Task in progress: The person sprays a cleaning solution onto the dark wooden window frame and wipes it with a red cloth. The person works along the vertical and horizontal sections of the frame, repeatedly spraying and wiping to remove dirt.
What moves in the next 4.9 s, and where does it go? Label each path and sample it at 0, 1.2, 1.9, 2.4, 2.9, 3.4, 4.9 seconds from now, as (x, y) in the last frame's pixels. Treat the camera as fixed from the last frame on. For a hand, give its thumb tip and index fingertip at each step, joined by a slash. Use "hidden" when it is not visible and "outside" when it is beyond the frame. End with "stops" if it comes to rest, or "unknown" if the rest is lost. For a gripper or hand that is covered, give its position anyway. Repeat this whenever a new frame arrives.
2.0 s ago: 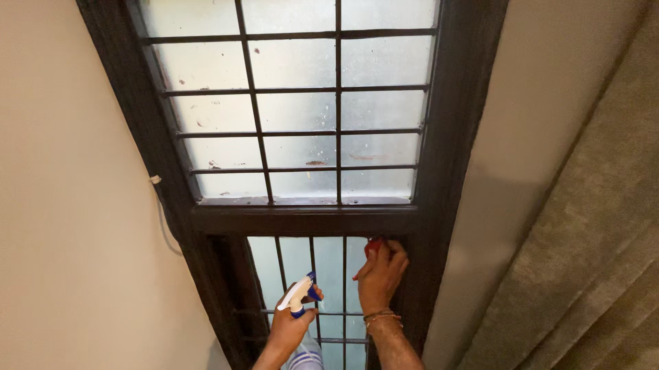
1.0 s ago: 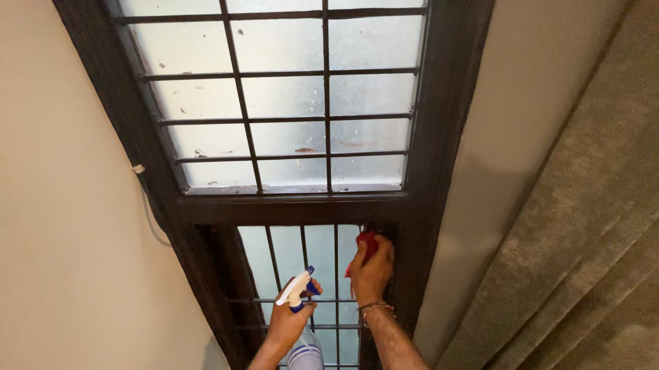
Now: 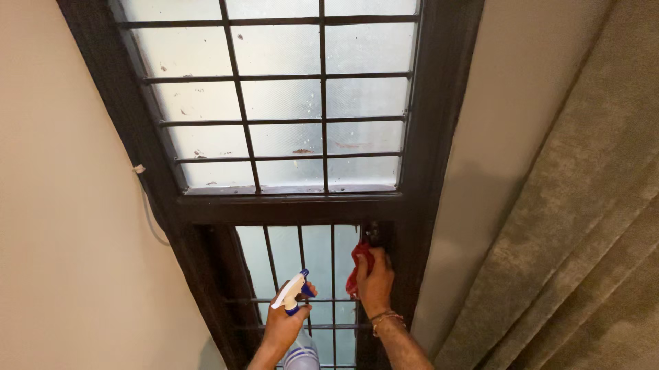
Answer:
blue-striped spray bottle: (299, 335) (279, 337) (277, 343) (257, 340) (230, 328) (230, 322) (215, 336)
red cloth: (358, 263) (329, 262) (330, 265) (290, 268) (258, 245) (261, 251) (242, 259)
left hand: (309, 308)/(310, 286) (288, 308)/(289, 286) (284, 314)/(286, 292) (266, 311)/(267, 288) (238, 291)/(237, 272) (238, 290)/(234, 268) (222, 301)/(217, 277)
right hand: (362, 254)/(369, 249) (331, 253)/(338, 245) (331, 256)/(338, 250) (292, 258)/(300, 247) (261, 232)/(266, 224) (264, 241)/(269, 231) (244, 244)/(250, 236)

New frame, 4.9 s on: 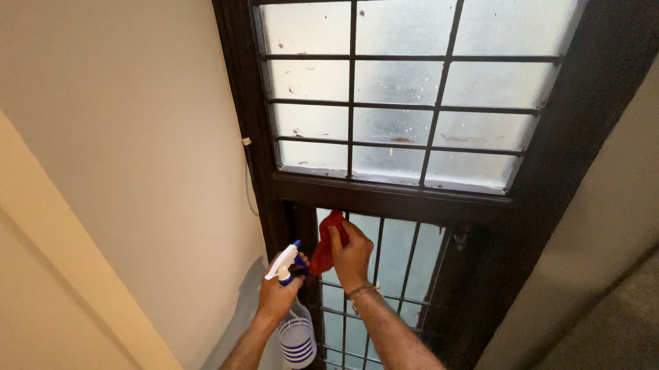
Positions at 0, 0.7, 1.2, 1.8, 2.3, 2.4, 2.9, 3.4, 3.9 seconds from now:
blue-striped spray bottle: (295, 309) (282, 297) (281, 304) (285, 310) (281, 311) (276, 311) (262, 303) (263, 302) (263, 312)
red cloth: (327, 241) (308, 227) (308, 238) (311, 251) (312, 253) (307, 252) (280, 224) (278, 225) (280, 234)
left hand: (303, 278)/(300, 254) (290, 266)/(286, 243) (289, 273)/(286, 250) (293, 279)/(290, 255) (288, 280)/(286, 256) (284, 279)/(282, 257) (273, 272)/(271, 250) (273, 272)/(273, 251) (271, 283)/(270, 260)
right hand: (332, 227)/(337, 220) (312, 213)/(314, 207) (313, 226)/(317, 220) (314, 239)/(317, 230) (314, 239)/(319, 235) (312, 240)/(320, 234) (286, 218)/(291, 205) (284, 224)/(288, 211) (286, 227)/(287, 211)

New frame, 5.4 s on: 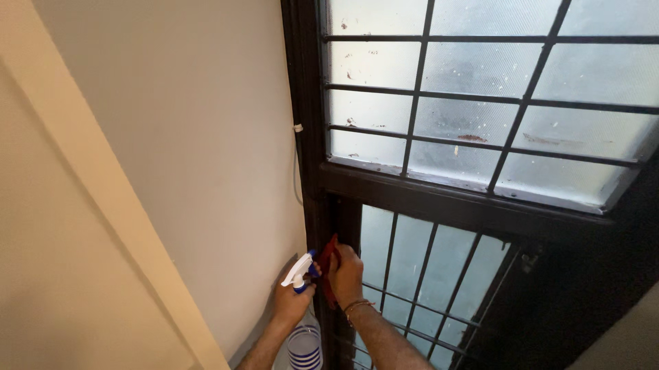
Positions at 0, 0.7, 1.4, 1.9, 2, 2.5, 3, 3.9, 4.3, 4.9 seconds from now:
blue-striped spray bottle: (303, 318) (307, 322) (322, 321) (350, 324) (355, 324) (398, 332) (416, 336) (446, 348) (464, 357) (453, 363)
red cloth: (326, 261) (327, 255) (349, 272) (407, 291) (424, 296) (467, 282) (462, 286) (554, 266) hidden hidden
left hand: (313, 287)/(314, 266) (317, 291)/(318, 269) (333, 288)/(333, 266) (363, 293)/(366, 273) (368, 295)/(372, 273) (414, 303)/(422, 281) (434, 305)/(440, 286) (462, 320)/(472, 295) (481, 326)/(489, 301) (469, 332)/(476, 311)
right hand: (335, 254)/(337, 245) (333, 246)/(336, 234) (353, 256)/(354, 240) (417, 275)/(424, 258) (437, 280)/(447, 263) (481, 269)/(495, 250) (474, 272)/(479, 255) (560, 275)/(564, 257) (557, 300)/(554, 278) (558, 307)/(548, 280)

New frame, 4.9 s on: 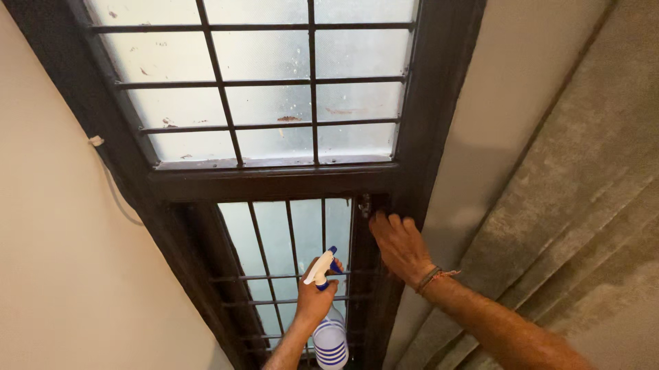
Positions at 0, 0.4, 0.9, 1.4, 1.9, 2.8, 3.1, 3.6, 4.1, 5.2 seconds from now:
blue-striped spray bottle: (327, 312) (329, 312) (325, 322) (329, 322) (340, 316) (339, 309) (329, 315) (326, 325) (321, 330) (317, 305)
red cloth: hidden hidden hidden hidden hidden hidden hidden hidden (359, 263) (345, 234)
left hand: (335, 282)/(335, 263) (335, 286)/(336, 263) (334, 294)/(335, 272) (338, 292)/(338, 271) (348, 285)/(349, 265) (345, 282)/(347, 261) (335, 286)/(336, 266) (333, 297)/(334, 277) (330, 300)/(332, 279) (323, 280)/(324, 261)
right hand: (385, 237)/(376, 219) (378, 248)/(374, 233) (378, 264)/(375, 253) (385, 239)/(373, 225) (381, 252)/(375, 237) (378, 234)/(377, 218) (374, 251)/(376, 246) (372, 272)/(375, 269) (366, 295)/(360, 260) (353, 222)/(357, 211)

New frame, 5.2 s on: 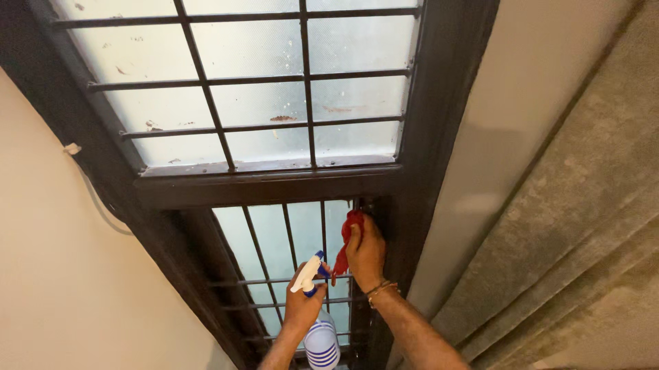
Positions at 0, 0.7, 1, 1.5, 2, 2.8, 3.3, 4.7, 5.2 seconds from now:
blue-striped spray bottle: (318, 313) (323, 307) (324, 310) (323, 308) (323, 303) (332, 302) (332, 307) (327, 328) (317, 340)
red cloth: (347, 238) (349, 243) (348, 247) (347, 255) (347, 258) (348, 266) (350, 270) (349, 292) (345, 303)
left hand: (324, 287)/(325, 267) (329, 280)/(329, 263) (331, 280)/(328, 264) (329, 281)/(329, 262) (327, 280)/(328, 254) (333, 286)/(334, 258) (334, 291)/(330, 256) (332, 311)/(329, 278) (325, 322)/(328, 293)
right hand: (356, 225)/(359, 214) (354, 233)/(357, 226) (354, 238)/(356, 230) (354, 244)/(349, 236) (354, 246)/(352, 236) (355, 257)/(354, 245) (355, 259)/(356, 246) (353, 278)/(355, 271) (348, 288)/(354, 285)

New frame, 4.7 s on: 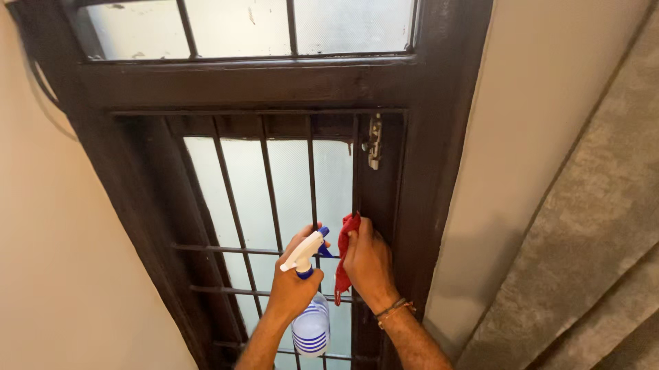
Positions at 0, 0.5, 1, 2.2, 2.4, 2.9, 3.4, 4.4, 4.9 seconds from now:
blue-striped spray bottle: (309, 296) (294, 316) (285, 296) (292, 295) (285, 303) (289, 315) (286, 320) (271, 321) (265, 304)
red cloth: (346, 252) (339, 268) (343, 252) (346, 230) (346, 235) (353, 260) (355, 257) (322, 289) (312, 236)
left hand: (318, 272)/(317, 225) (306, 288)/(314, 245) (305, 264)/(319, 235) (306, 259)/(314, 222) (302, 266)/(313, 232) (300, 287)/(307, 253) (298, 298)/(306, 264) (281, 302)/(289, 270) (276, 283)/(278, 256)
right hand: (352, 230)/(355, 222) (344, 243)/(354, 242) (348, 229)/(363, 223) (352, 208)/(360, 204) (352, 212)/(360, 206) (357, 242)/(364, 237) (359, 239)/(366, 234) (324, 279)/(332, 271) (315, 234)/(326, 230)

